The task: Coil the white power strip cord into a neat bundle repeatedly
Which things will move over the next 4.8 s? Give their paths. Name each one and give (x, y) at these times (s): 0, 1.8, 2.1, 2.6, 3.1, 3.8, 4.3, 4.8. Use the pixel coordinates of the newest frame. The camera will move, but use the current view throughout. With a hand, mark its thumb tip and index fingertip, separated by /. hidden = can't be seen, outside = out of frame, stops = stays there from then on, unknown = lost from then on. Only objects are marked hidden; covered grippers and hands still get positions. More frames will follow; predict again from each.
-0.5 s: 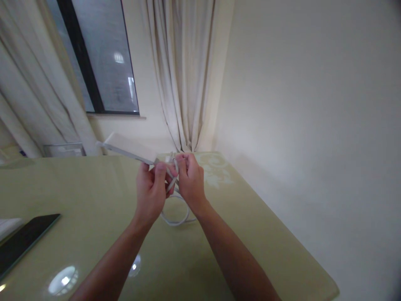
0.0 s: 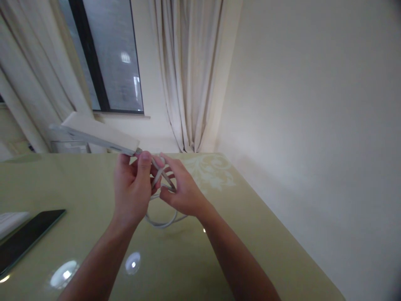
white power strip with cord: (154, 174) (165, 192) (164, 196) (163, 199) (164, 196) (155, 191) (164, 201) (161, 198)
right hand: (160, 187)/(158, 154) (183, 175)/(175, 168) (182, 174)/(176, 164) (181, 172)/(177, 163) (185, 173)/(177, 163) (177, 177)/(170, 162) (174, 178)/(160, 169) (173, 177)/(162, 175)

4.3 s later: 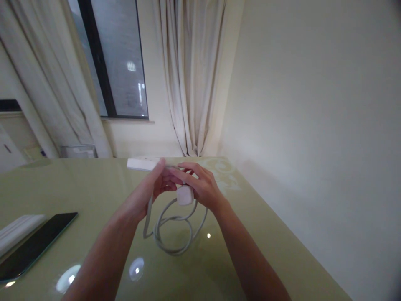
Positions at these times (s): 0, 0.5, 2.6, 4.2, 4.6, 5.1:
white power strip with cord: (172, 205) (169, 202) (172, 203) (169, 256) (193, 240) (189, 243)
left hand: (166, 159)/(180, 176) (161, 158)/(173, 166) (149, 156)/(153, 166) unknown
right hand: (181, 183)/(168, 174) (180, 182)/(170, 180) (179, 172)/(176, 180) (250, 235)/(238, 262) (247, 188)/(238, 204) (215, 166)/(211, 181)

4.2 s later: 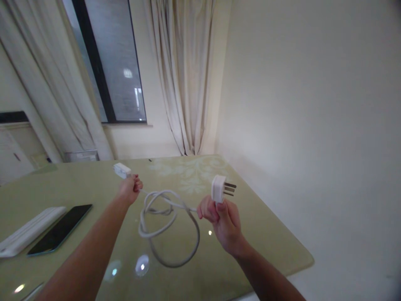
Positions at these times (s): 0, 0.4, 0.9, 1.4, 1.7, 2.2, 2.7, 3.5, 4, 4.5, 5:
white power strip with cord: (169, 213) (188, 215) (187, 220) (185, 214) (187, 216) (187, 219) (172, 199) (173, 195) (170, 198) (166, 198) (162, 202)
right hand: (221, 197)/(216, 217) (227, 172)/(222, 186) (206, 160)/(203, 172) (196, 156)/(194, 169) (197, 156)/(195, 170) (185, 159)/(186, 175) (159, 204)/(170, 215) (169, 196)/(177, 182) (166, 208)/(172, 188) (168, 206)/(170, 185) (163, 204)/(170, 182)

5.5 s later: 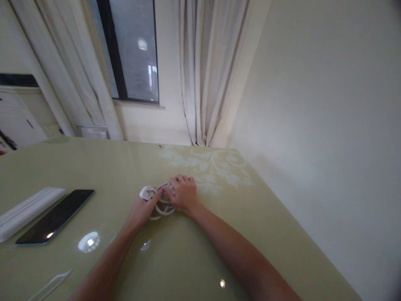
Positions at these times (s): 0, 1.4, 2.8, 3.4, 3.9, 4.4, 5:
white power strip with cord: (162, 197) (173, 183) (126, 182) (126, 182) (126, 182) (158, 170) (227, 167)
left hand: (165, 189)/(161, 193) (178, 190)/(168, 173) (187, 202)/(188, 190) (186, 204)/(188, 204) (152, 171)/(148, 160) (157, 159)/(152, 160) (200, 178)/(201, 169)
right hand: (163, 187)/(170, 183) (183, 191)/(185, 176) (191, 191)/(186, 183) (198, 193)/(190, 189) (194, 192)/(189, 192) (192, 184)/(190, 182) (234, 154)/(228, 153)

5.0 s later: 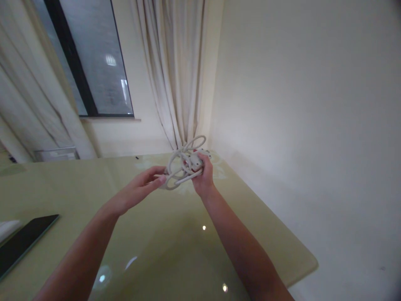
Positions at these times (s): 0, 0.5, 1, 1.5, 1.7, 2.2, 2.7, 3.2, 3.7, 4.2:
white power strip with cord: (187, 163) (191, 163) (190, 169) (192, 173) (198, 173) (198, 178) (195, 175) (191, 177) (177, 181) (160, 192)
left hand: (166, 177)/(170, 171) (162, 171)/(161, 158) (171, 176)/(172, 173) (183, 191)/(180, 173) (180, 197)/(189, 173) (179, 190)/(192, 184) (180, 182)/(185, 175) (177, 181)/(181, 179) (158, 172)/(164, 175) (168, 179)/(166, 186)
right hand: (197, 153)/(194, 153) (201, 154)/(197, 144) (194, 165)/(191, 146) (196, 168)/(185, 147) (205, 162)/(190, 143) (205, 167)/(187, 147) (199, 168)/(190, 147) (192, 177)/(183, 152) (180, 186)/(175, 150) (167, 192)/(150, 159)

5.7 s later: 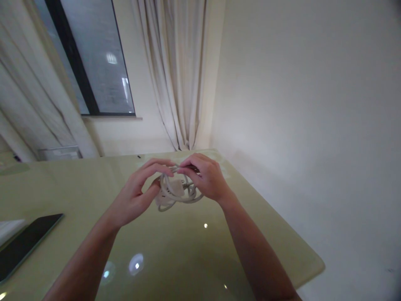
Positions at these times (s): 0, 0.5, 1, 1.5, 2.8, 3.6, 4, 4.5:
white power strip with cord: (176, 187) (182, 187) (184, 192) (195, 195) (175, 199) (171, 188) (173, 190) (166, 196)
left hand: (160, 180)/(174, 176) (164, 182)/(165, 179) (169, 180)/(173, 180) (176, 182)/(177, 181) (176, 174)/(178, 176) (159, 162)/(165, 173) (166, 170)/(175, 164) (175, 177)/(174, 166)
right hand: (178, 170)/(180, 172) (203, 147)/(204, 152) (204, 148)/(205, 155) (246, 139)/(237, 147) (222, 142)/(208, 158) (182, 157)/(190, 151) (164, 174)/(170, 157) (157, 185)/(167, 158)

